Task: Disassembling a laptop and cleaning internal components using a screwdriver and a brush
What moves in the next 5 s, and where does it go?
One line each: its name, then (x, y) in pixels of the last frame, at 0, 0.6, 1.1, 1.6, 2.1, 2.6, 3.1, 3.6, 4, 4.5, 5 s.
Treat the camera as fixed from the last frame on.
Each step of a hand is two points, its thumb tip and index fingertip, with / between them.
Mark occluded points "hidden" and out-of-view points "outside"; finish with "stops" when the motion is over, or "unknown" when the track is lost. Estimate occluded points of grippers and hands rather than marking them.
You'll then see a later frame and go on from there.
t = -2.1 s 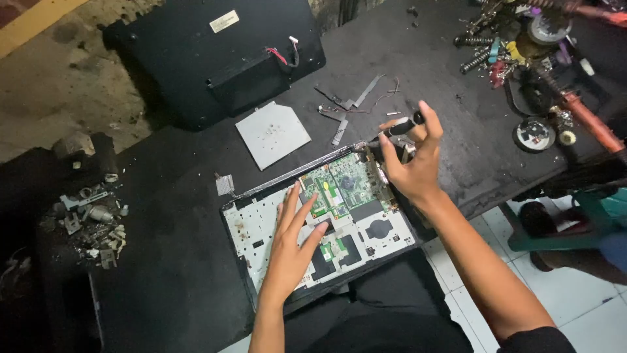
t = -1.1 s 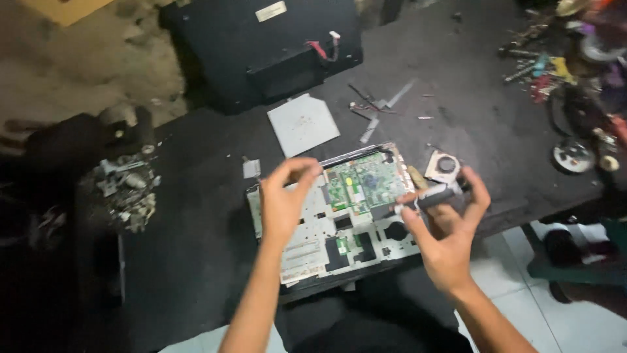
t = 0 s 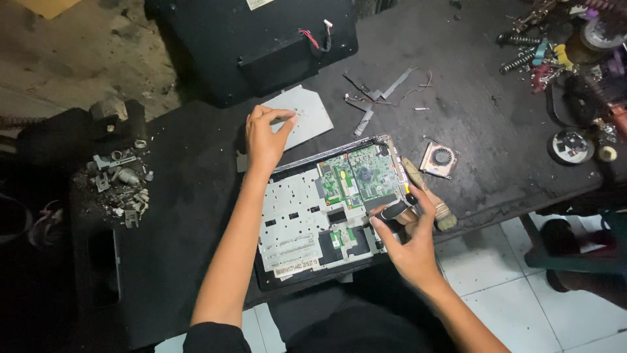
black and silver screwdriver: (393, 210) (392, 193) (338, 137) (334, 139) (322, 155) (327, 148) (321, 155) stops
black smartphone: (104, 267) (104, 267) (104, 267) (104, 267) (104, 267) (104, 267) (98, 257) (66, 265) (45, 259) (53, 252) (54, 251)
left hand: (293, 120)/(294, 117) (321, 196)/(319, 174) (335, 206)/(320, 176) (335, 206)/(321, 174) (333, 207)/(319, 175) (296, 227)/(293, 206) (114, 262)/(78, 268) (90, 267)/(59, 274) (77, 257)/(20, 271) (86, 252)/(31, 264) (86, 251)/(30, 263)
right hand: (376, 225)/(412, 184) (368, 203)/(414, 167) (329, 151)/(343, 117) (326, 154)/(338, 119) (326, 164)/(315, 141) (324, 162)/(322, 133) (319, 162)/(318, 140) stops

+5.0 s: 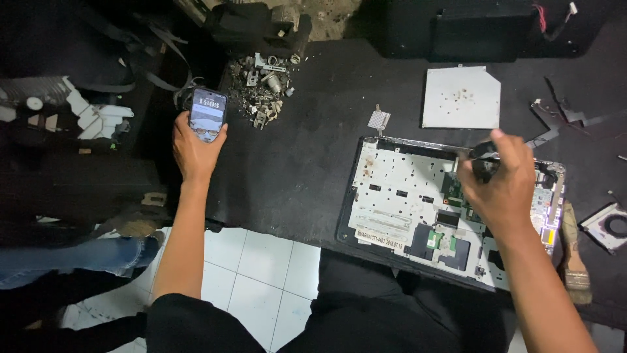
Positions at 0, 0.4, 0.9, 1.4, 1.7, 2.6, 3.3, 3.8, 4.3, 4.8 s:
black and silver screwdriver: (480, 154) (481, 158) (478, 158) (477, 157) (478, 153) (477, 155) (490, 144) (497, 142) (510, 141) (523, 146)
black smartphone: (207, 115) (208, 115) (210, 114) (211, 113) (211, 114) (220, 126) (234, 138) (234, 143) stops
left hand: (223, 128)/(188, 115) (224, 127)/(190, 116) (226, 128)/(191, 115) (226, 127)/(192, 114) (226, 126)/(192, 113) (231, 138)/(209, 129) (245, 146)/(223, 133) (423, 178)/(427, 164) (451, 166)/(452, 158) (458, 163)/(460, 159)
right hand: (468, 154)/(492, 137) (471, 156)/(490, 140) (470, 157)/(488, 140) (461, 157)/(489, 138) (469, 152)/(492, 139) (469, 156)/(490, 131) (475, 155)/(507, 124) (469, 153)/(509, 119) (481, 144)/(535, 116) (491, 149)/(568, 123)

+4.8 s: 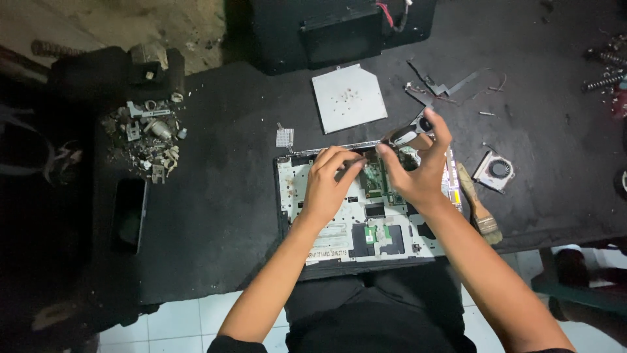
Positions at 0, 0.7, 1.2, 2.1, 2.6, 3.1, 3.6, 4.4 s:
black and silver screwdriver: (406, 134) (407, 134) (407, 134) (529, 126) (570, 185) (549, 179) stops
green laptop motherboard: (384, 177) (384, 177) (384, 177) (384, 177) (406, 174) (407, 177) (412, 172) (404, 175)
left hand: (362, 163)/(363, 159) (341, 100)/(341, 99) (342, 105)/(344, 102) (383, 201)/(383, 168) (381, 198)/(377, 170) (384, 201)/(373, 172) (386, 193)/(371, 170) (386, 183)/(367, 154)
right hand: (383, 144)/(430, 108) (384, 143)/(417, 113) (382, 143)/(414, 112) (479, 123)/(577, 89) (544, 194)/(578, 165) (533, 190)/(560, 167) (476, 216)/(493, 211) (477, 213)/(494, 209)

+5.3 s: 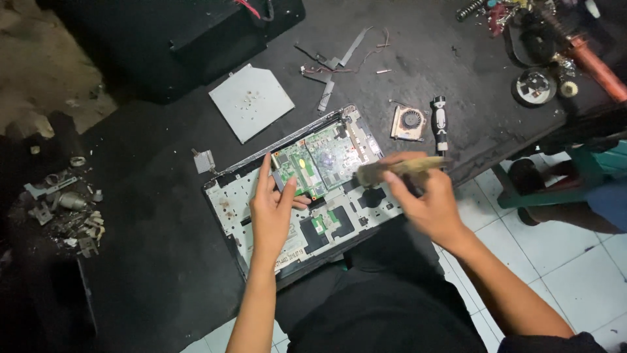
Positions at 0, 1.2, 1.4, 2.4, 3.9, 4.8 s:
green laptop motherboard: (315, 163) (319, 160) (319, 162) (314, 157) (312, 154) (319, 149)
wooden-handled paintbrush: (397, 169) (381, 159) (353, 206) (334, 184) (334, 173) (333, 177)
left hand: (293, 179)/(266, 154) (295, 182)/(267, 154) (294, 183)/(266, 155) (282, 177)/(267, 153) stops
right hand: (382, 177)/(385, 165) (359, 169)/(366, 182) (342, 218)/(336, 212) (318, 195)/(320, 195) (314, 181)/(319, 180) (309, 184)/(315, 187)

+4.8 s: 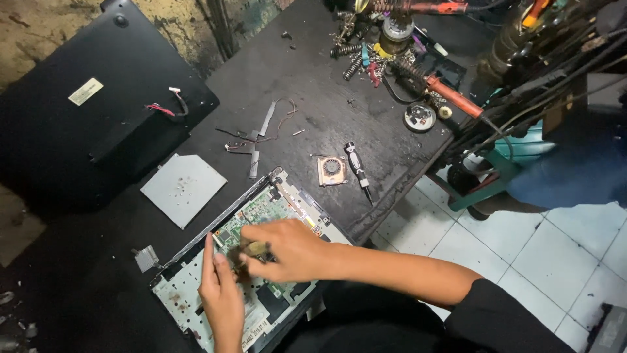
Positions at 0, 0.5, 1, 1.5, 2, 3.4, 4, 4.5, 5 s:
green laptop motherboard: (255, 217) (256, 214) (257, 214) (260, 212) (257, 214) (247, 235) stops
wooden-handled paintbrush: (252, 251) (245, 244) (247, 245) (246, 242) (250, 244) (269, 214) (261, 213) (256, 201) (258, 203)
right hand: (246, 256)/(254, 256) (241, 250)/(250, 247) (239, 258)/(257, 264) (240, 249)/(250, 244) (244, 260)/(251, 256) (266, 223)/(264, 215) (254, 225)/(258, 227) (250, 213)/(253, 207) (246, 213)/(251, 212)

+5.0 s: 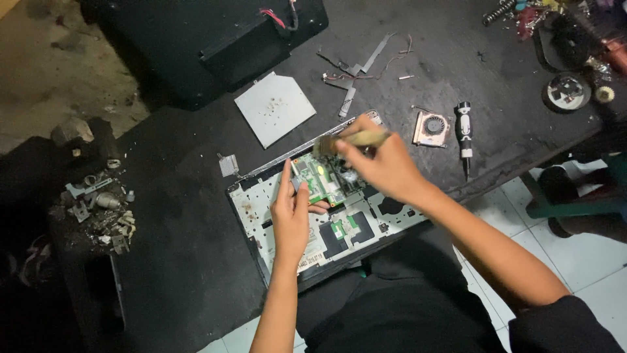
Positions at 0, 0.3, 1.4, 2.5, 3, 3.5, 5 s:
wooden-handled paintbrush: (355, 140) (453, 76) (433, 127) (433, 127) (433, 127) (423, 108) (416, 148)
right hand: (337, 147)/(342, 147) (428, 77)/(439, 90) (332, 159)/(325, 146) (331, 162)/(327, 153) (332, 166)/(328, 150) (422, 115)/(440, 113) (405, 150)/(415, 157)

